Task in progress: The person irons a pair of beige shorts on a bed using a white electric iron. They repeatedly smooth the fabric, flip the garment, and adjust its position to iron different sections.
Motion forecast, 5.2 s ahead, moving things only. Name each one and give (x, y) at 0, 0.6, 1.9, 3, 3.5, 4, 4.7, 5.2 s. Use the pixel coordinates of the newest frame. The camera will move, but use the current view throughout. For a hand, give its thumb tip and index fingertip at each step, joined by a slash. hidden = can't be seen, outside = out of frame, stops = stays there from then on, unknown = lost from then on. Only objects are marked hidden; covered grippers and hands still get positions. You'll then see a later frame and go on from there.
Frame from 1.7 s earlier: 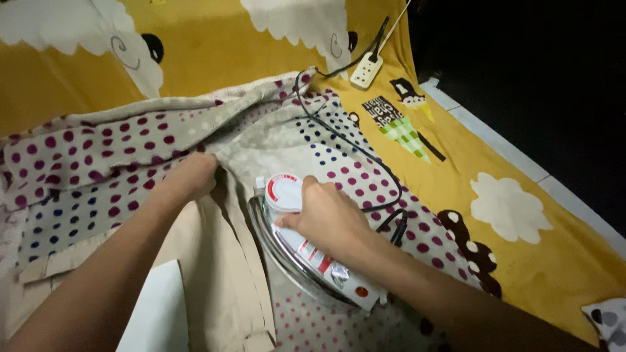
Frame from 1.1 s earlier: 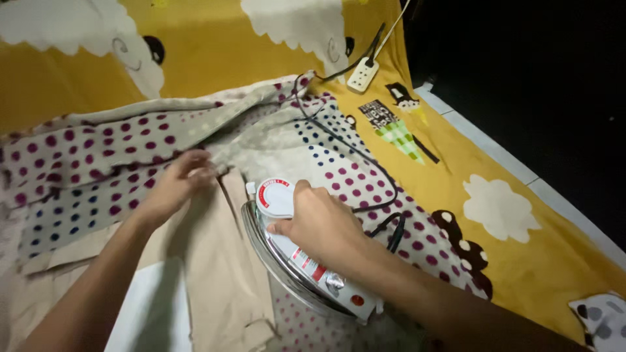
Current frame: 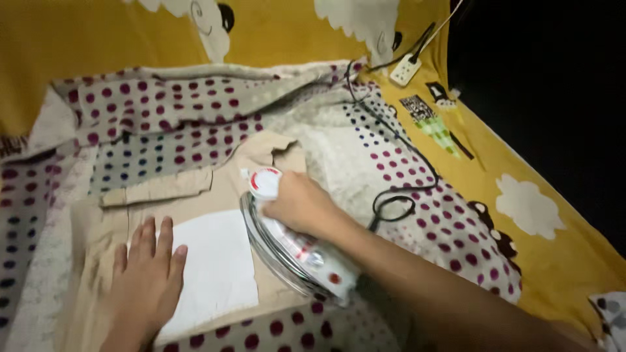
white electric iron: (296, 240) (313, 268) (391, 227) (362, 240) (362, 237) (362, 234) (405, 230) (421, 248)
beige shorts: (201, 244) (201, 244) (198, 221) (208, 238) (202, 231) (199, 241) outside (223, 256)
left hand: (182, 244)/(163, 213) (161, 244)/(136, 219) (93, 230)/(71, 238) (132, 250)/(122, 215) (104, 204)/(95, 206) (116, 224)/(114, 222) outside (201, 347)/(208, 299)
right hand: (268, 205)/(281, 200) (285, 253)/(304, 225) (364, 181)/(387, 167) (326, 205)/(348, 188) (327, 205)/(347, 186) (329, 203)/(348, 185) (376, 192)/(398, 174) (381, 212)/(399, 184)

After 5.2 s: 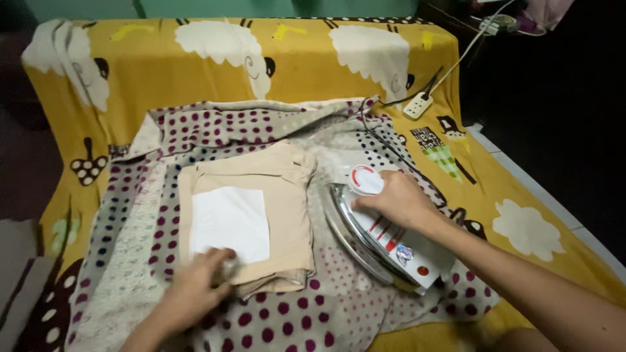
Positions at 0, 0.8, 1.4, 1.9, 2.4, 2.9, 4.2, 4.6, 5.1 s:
white electric iron: (386, 235) (247, 232) (238, 230) (224, 200) (248, 211) (242, 206) (301, 205) (296, 214) (273, 186)
left hand: (228, 294)/(236, 263) (204, 310)/(209, 298) (206, 318)/(215, 298) (237, 336)/(234, 320) (223, 324)/(229, 308) (227, 326)/(233, 310) (234, 248)/(213, 227) (231, 230)/(219, 219) (217, 210)/(199, 198)
right hand: (355, 205)/(374, 190) (219, 245)/(234, 211) (211, 232)/(226, 207) (195, 191)/(216, 169) (228, 215)/(238, 193) (217, 192)/(239, 175) (280, 180)/(298, 169) (274, 195)/(294, 179) (250, 165)/(271, 152)

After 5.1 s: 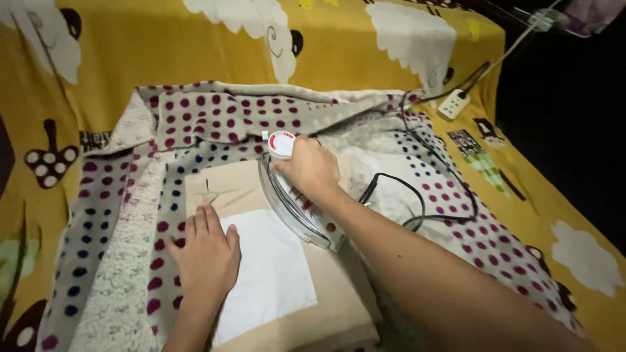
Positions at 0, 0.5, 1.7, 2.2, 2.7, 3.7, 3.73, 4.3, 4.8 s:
white electric iron: (301, 196) (280, 179) (331, 184) (364, 210) (347, 185) (473, 324) (478, 319) (482, 238) (530, 238)
left hand: (227, 222)/(203, 205) (196, 188)/(188, 196) (267, 213)/(246, 188) (267, 215)/(245, 190) (269, 215)/(247, 189) (235, 293)/(209, 263) (233, 291)/(208, 261) (220, 289)/(194, 267) (269, 344)/(254, 306)
right hand: (275, 167)/(300, 152) (255, 173)/(277, 155) (304, 155)/(326, 152) (328, 187)/(356, 180) (318, 161)/(337, 157) (376, 274)/(364, 244) (377, 272)/(365, 239) (401, 233)/(402, 222) (343, 309)/(345, 283)

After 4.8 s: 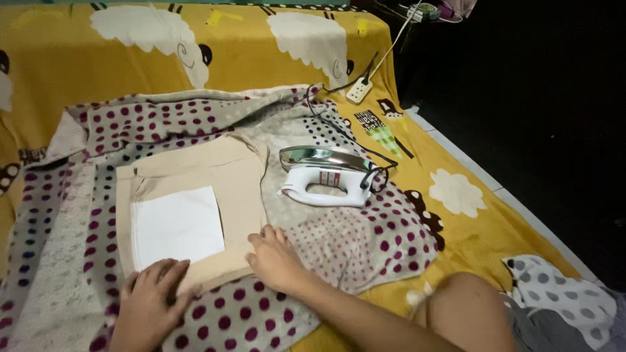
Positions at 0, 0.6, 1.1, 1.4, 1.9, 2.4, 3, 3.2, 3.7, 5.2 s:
beige shorts: (194, 213) (191, 207) (2, 214) (109, 199) (171, 128) (164, 136) (115, 194) (76, 201) (173, 148) (260, 215)
left hand: (194, 287)/(182, 264) (105, 200)/(101, 193) outside (129, 73)/(90, 55) outside outside outside outside (133, 169)/(126, 118) (182, 150)/(200, 143)
right hand: (254, 253)/(258, 235) (258, 200)/(250, 190) (250, 106)/(248, 104) (119, 132)/(123, 126) (157, 116)/(151, 114) outside (215, 101)/(210, 104) (273, 45)/(274, 51) outside (284, 129)/(274, 114)

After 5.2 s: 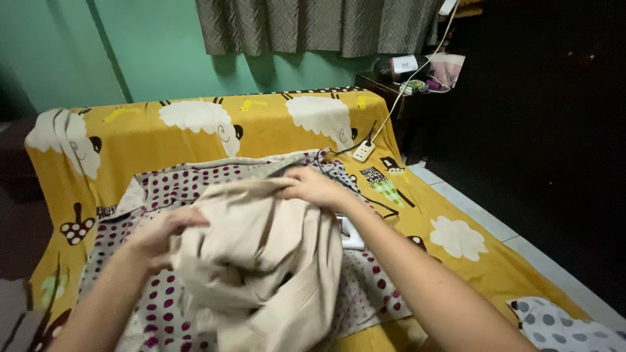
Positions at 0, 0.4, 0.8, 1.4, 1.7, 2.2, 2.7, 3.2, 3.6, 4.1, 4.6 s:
beige shorts: (262, 264) (262, 250) (240, 235) (238, 235) (219, 213) (208, 219) (261, 249) (231, 183) (213, 176) (229, 160) (230, 164)
left hand: (204, 212)/(218, 207) (245, 152)/(267, 161) (157, 146)/(182, 154) (160, 111)/(202, 121) (118, 124)/(145, 140) (227, 87)/(241, 95) (216, 243)/(222, 239) (75, 146)/(84, 146) (62, 100)/(60, 99) (45, 89)/(52, 88) (27, 79)/(37, 66)
right hand: (276, 195)/(271, 183) (246, 213)/(237, 208) (290, 152)/(256, 155) (258, 186)/(246, 199) (287, 128)/(289, 134) (178, 73)/(193, 86) (265, 110)/(282, 106) (341, 122)/(347, 126) (357, 123)/(361, 121) (364, 107)/(372, 101) (355, 71)/(363, 69)

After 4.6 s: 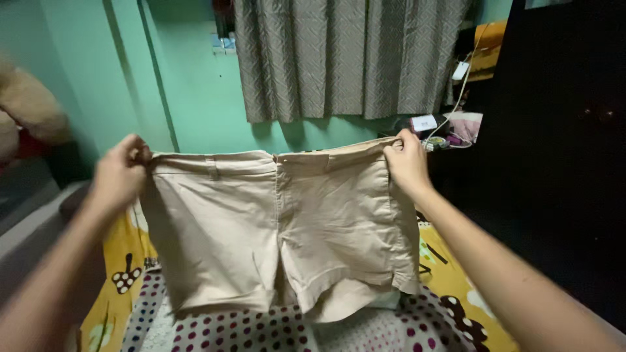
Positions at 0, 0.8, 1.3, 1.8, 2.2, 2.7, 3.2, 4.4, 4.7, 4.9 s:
beige shorts: (281, 230) (266, 258) (253, 264) (264, 276) (242, 270) (243, 298) (252, 329) (249, 323) (250, 316) (250, 316)
left hand: (139, 169)/(146, 159) (225, 115)/(244, 127) (212, 134)/(210, 162) (198, 164)/(191, 186) (191, 216)/(188, 203) outside/(207, 345) outside (220, 288)/(220, 293) (214, 303)/(203, 293) outside/(213, 338)
right hand: (389, 146)/(396, 144) (245, 107)/(258, 101) (286, 256)/(285, 256) (299, 210)/(312, 199) (283, 192)/(274, 184) (292, 328)/(279, 323) outside (270, 283)/(269, 283) (266, 275)/(261, 267) (251, 341)/(256, 317)

